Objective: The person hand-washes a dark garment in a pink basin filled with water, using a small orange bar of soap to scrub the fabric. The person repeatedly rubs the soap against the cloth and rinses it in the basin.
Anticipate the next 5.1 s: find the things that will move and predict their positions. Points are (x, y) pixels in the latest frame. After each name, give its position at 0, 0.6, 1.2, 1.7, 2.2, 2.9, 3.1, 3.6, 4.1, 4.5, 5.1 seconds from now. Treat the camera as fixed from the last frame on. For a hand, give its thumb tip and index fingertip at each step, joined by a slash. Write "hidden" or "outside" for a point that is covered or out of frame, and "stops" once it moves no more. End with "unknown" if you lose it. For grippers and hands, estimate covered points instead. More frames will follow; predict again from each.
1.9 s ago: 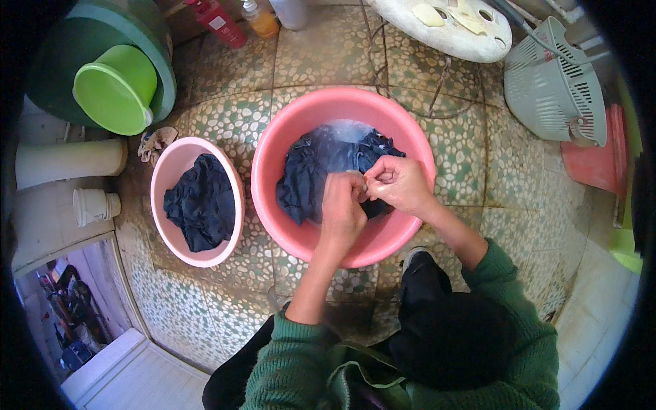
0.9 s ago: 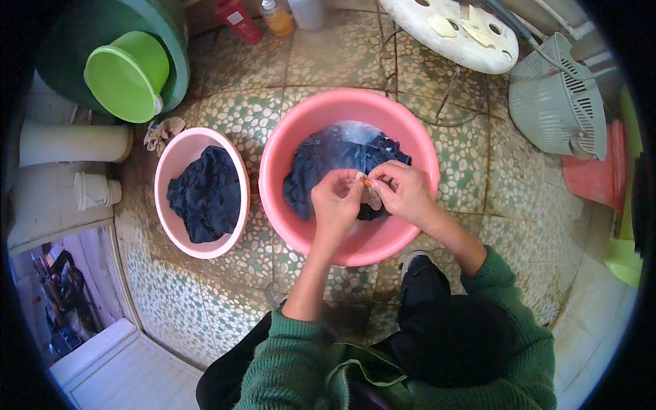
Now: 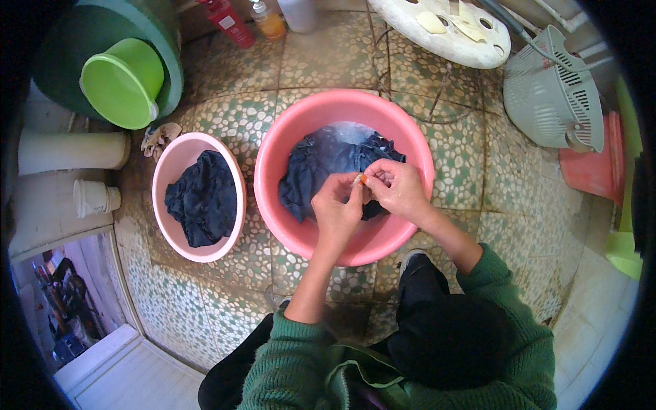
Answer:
small beige cloth piece: (364, 188) (363, 188) (360, 184) (363, 170) (362, 182) (363, 185) (361, 189) (364, 180) stops
right hand: (366, 179)/(365, 176) (370, 170)/(367, 163) (367, 178)/(366, 178) (369, 163)/(369, 164) (366, 168)/(364, 169) (369, 169)/(367, 172) (371, 169)/(368, 171) (369, 168)/(368, 167) (367, 171)/(364, 173) (372, 172)/(370, 173) (372, 178)/(367, 178)

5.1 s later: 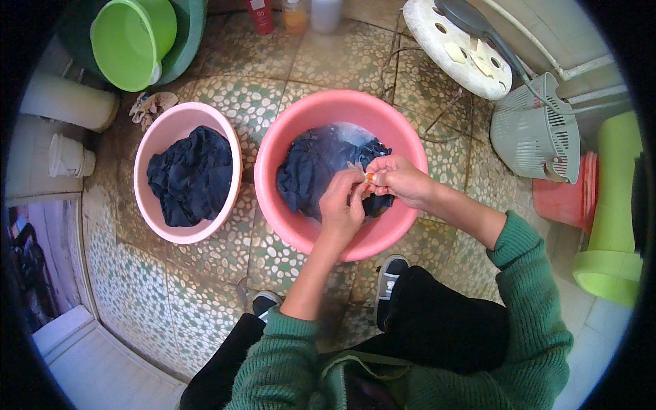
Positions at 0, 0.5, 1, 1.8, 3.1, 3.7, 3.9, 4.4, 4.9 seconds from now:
small beige cloth piece: (364, 180) (363, 179) (362, 182) (362, 184) (359, 187) (352, 178) stops
left hand: (360, 181)/(362, 176) (359, 185)/(361, 180) (359, 184)/(358, 180) (363, 176)/(361, 178) (347, 177)/(345, 173) (331, 163)/(333, 165) (330, 162)/(332, 164) (340, 168)/(338, 161) (347, 169)/(343, 168)
right hand: (370, 179)/(366, 178) (369, 178)/(368, 177) (368, 174)/(367, 176) (369, 172)/(367, 173) (368, 175)/(373, 171) (345, 128)/(340, 129) (341, 124)/(334, 127) (349, 154)/(347, 156) (353, 161)/(354, 160)

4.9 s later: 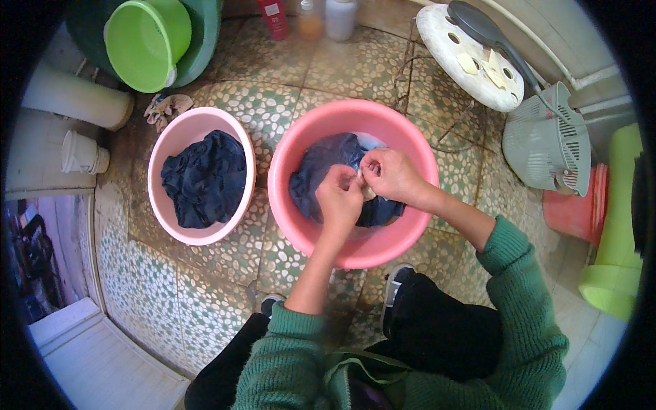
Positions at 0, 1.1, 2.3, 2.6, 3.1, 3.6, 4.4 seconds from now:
left hand: (360, 178)/(355, 177) (365, 179)/(361, 177) (360, 186)/(361, 182) (357, 186)/(359, 182) (359, 189)/(359, 183) (365, 189)/(362, 189) (365, 185)/(365, 184)
right hand: (366, 170)/(366, 169) (370, 176)/(366, 172) (372, 181)/(373, 181) (368, 184)/(368, 183) (365, 192)/(373, 186) (372, 188)/(374, 187) (374, 178)/(371, 182)

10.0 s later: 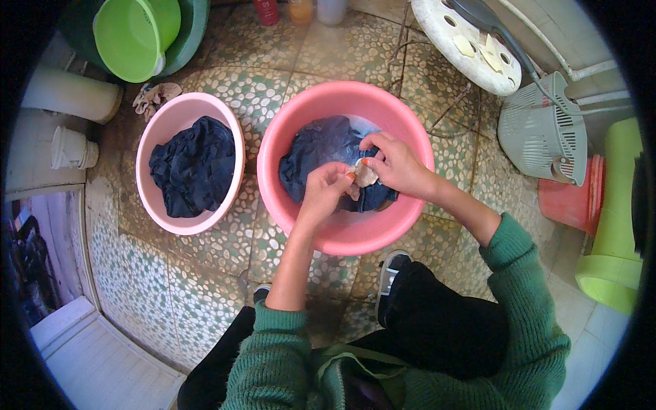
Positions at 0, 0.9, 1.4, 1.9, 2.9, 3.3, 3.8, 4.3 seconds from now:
right hand: (368, 160)/(368, 156) (371, 174)/(367, 176) (368, 170)/(367, 175) (370, 170)/(367, 167) (373, 167)/(369, 166) (373, 169)/(370, 164) (369, 176)/(365, 167) (371, 176)/(370, 168)

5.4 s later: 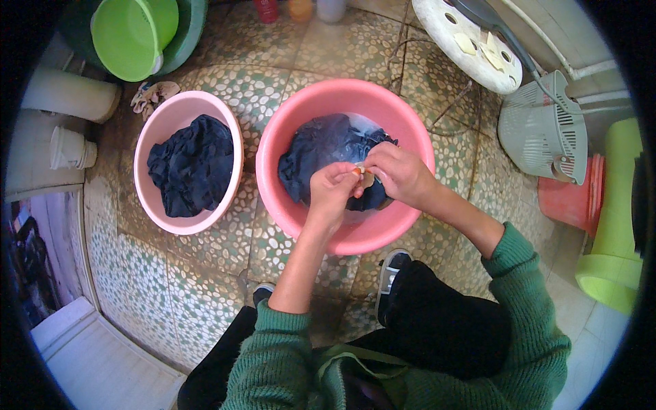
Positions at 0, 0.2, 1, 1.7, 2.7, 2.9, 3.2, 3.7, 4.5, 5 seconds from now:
left hand: (359, 170)/(360, 170) (359, 171)/(360, 171) (364, 175)/(362, 170) (354, 173)/(353, 170) (360, 177)/(360, 174) (357, 178)/(356, 174) (356, 178)/(356, 175) (363, 179)/(361, 174) (361, 184)/(361, 182) (363, 185)/(362, 182)
right hand: (373, 170)/(371, 166) (374, 170)/(371, 167) (374, 166)/(373, 166) (367, 163)/(365, 165) (368, 168)/(367, 169) (367, 168)/(362, 168) (371, 171)/(370, 173) (369, 173)/(372, 166) (368, 185)/(372, 186) (372, 175)/(369, 179)

